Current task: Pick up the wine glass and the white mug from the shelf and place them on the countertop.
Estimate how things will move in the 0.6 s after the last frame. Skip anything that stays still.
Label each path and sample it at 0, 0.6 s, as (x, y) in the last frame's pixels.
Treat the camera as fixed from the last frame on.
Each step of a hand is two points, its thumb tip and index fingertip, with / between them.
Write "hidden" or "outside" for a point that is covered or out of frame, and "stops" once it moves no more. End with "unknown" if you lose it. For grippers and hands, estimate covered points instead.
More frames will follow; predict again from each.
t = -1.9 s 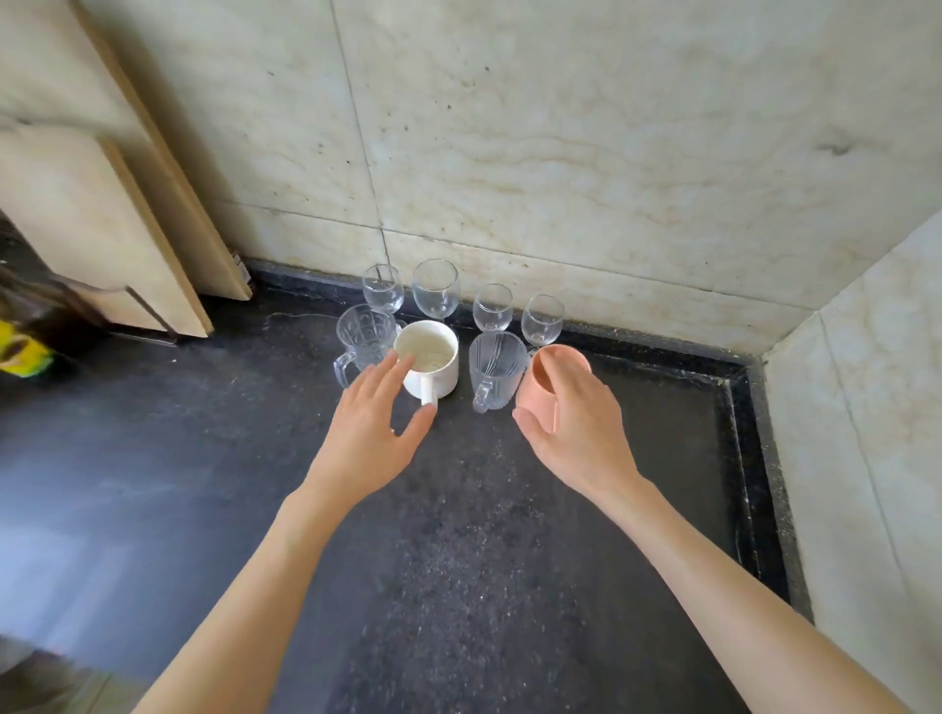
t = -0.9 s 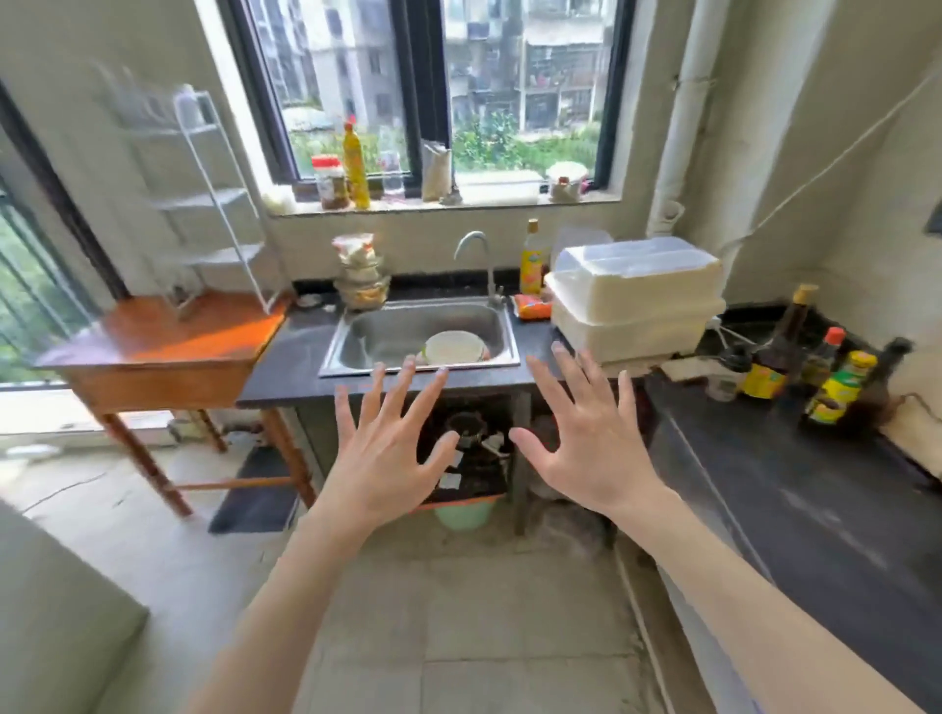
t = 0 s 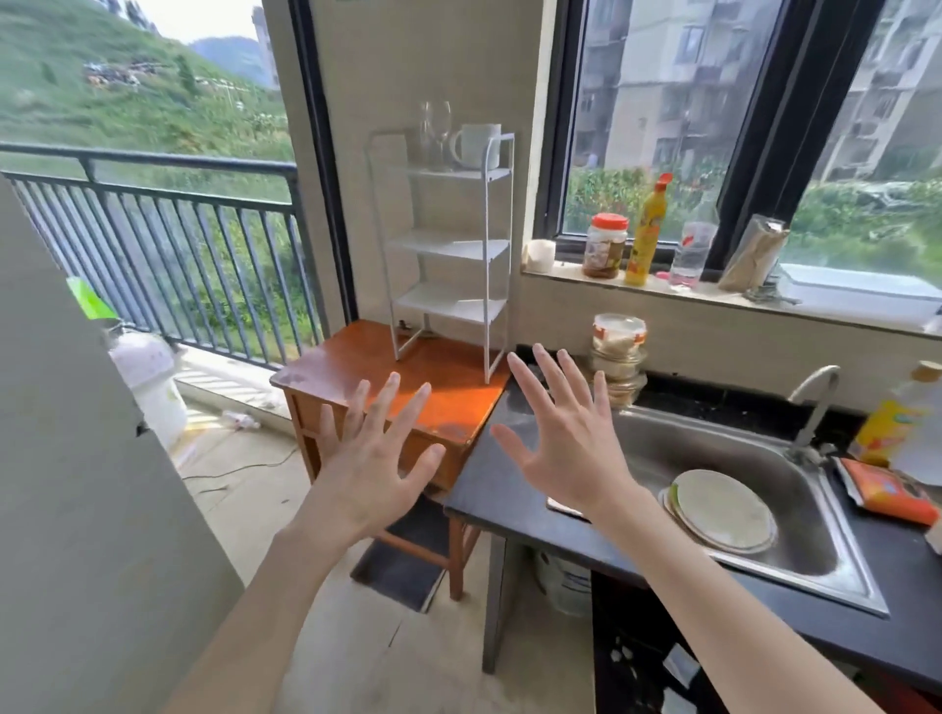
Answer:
left hand: (436, 440)/(426, 375) (349, 274)/(349, 237)
right hand: (491, 424)/(509, 351) (384, 264)/(404, 226)

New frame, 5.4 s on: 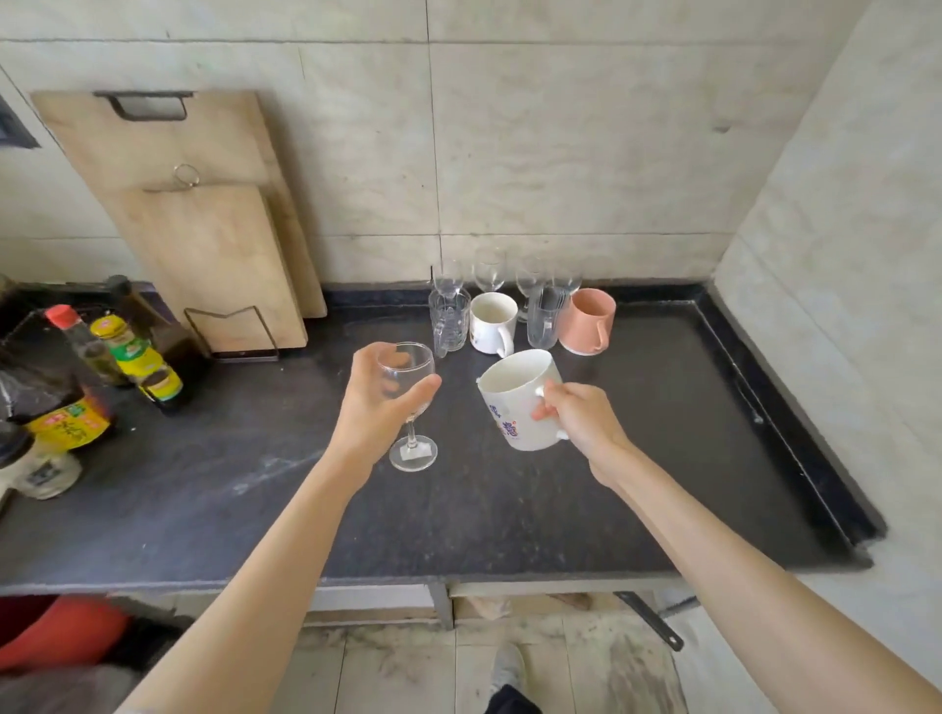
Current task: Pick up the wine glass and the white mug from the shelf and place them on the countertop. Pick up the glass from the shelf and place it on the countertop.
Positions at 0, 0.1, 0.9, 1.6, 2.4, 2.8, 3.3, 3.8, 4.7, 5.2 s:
clear stemmed wine glass: (408, 395) (414, 384) (433, 357) (437, 351) stops
white mug with purple print: (523, 400) (521, 388) (483, 368) stops
left hand: (433, 376)/(401, 350) (437, 366)/(404, 340) (450, 353)/(435, 332) (455, 352)/(419, 324) (329, 446)/(260, 395) unknown
right hand: (540, 398)/(534, 413) (535, 388)/(528, 400) (498, 380)/(485, 389) (495, 375)/(497, 391) (384, 402)/(355, 323) outside unknown

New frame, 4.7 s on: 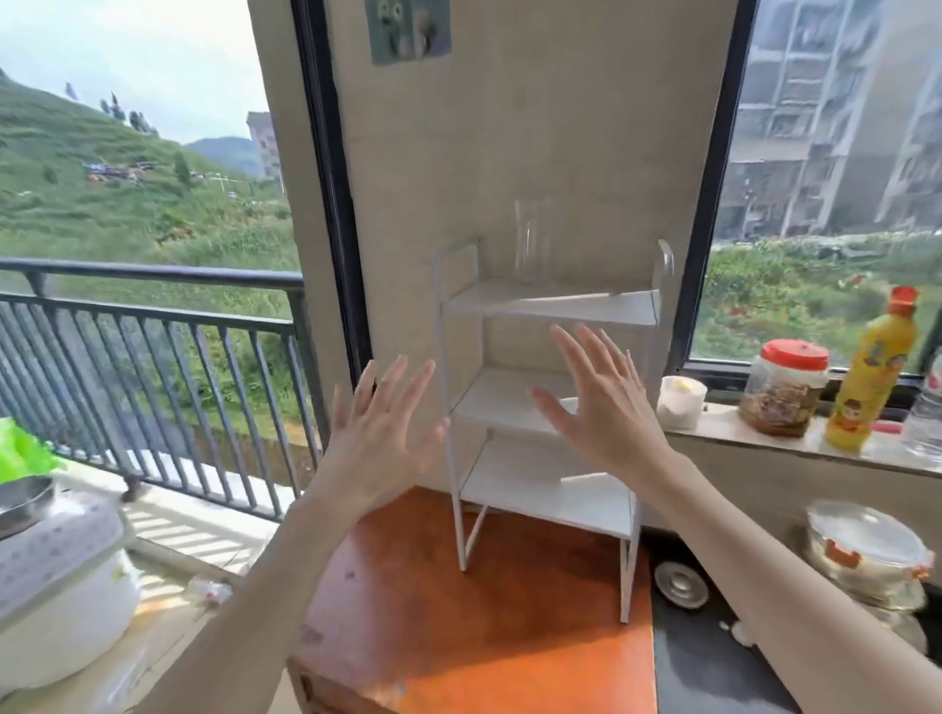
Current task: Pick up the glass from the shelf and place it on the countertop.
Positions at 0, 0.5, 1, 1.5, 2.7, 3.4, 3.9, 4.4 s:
left hand: (441, 418)/(427, 356) (461, 293)/(450, 247) (459, 266)/(458, 238) (470, 277)/(467, 237) unknown
right hand: (530, 384)/(552, 320) (512, 239)/(525, 241) (525, 215)/(512, 230) (559, 224)/(553, 240) unknown

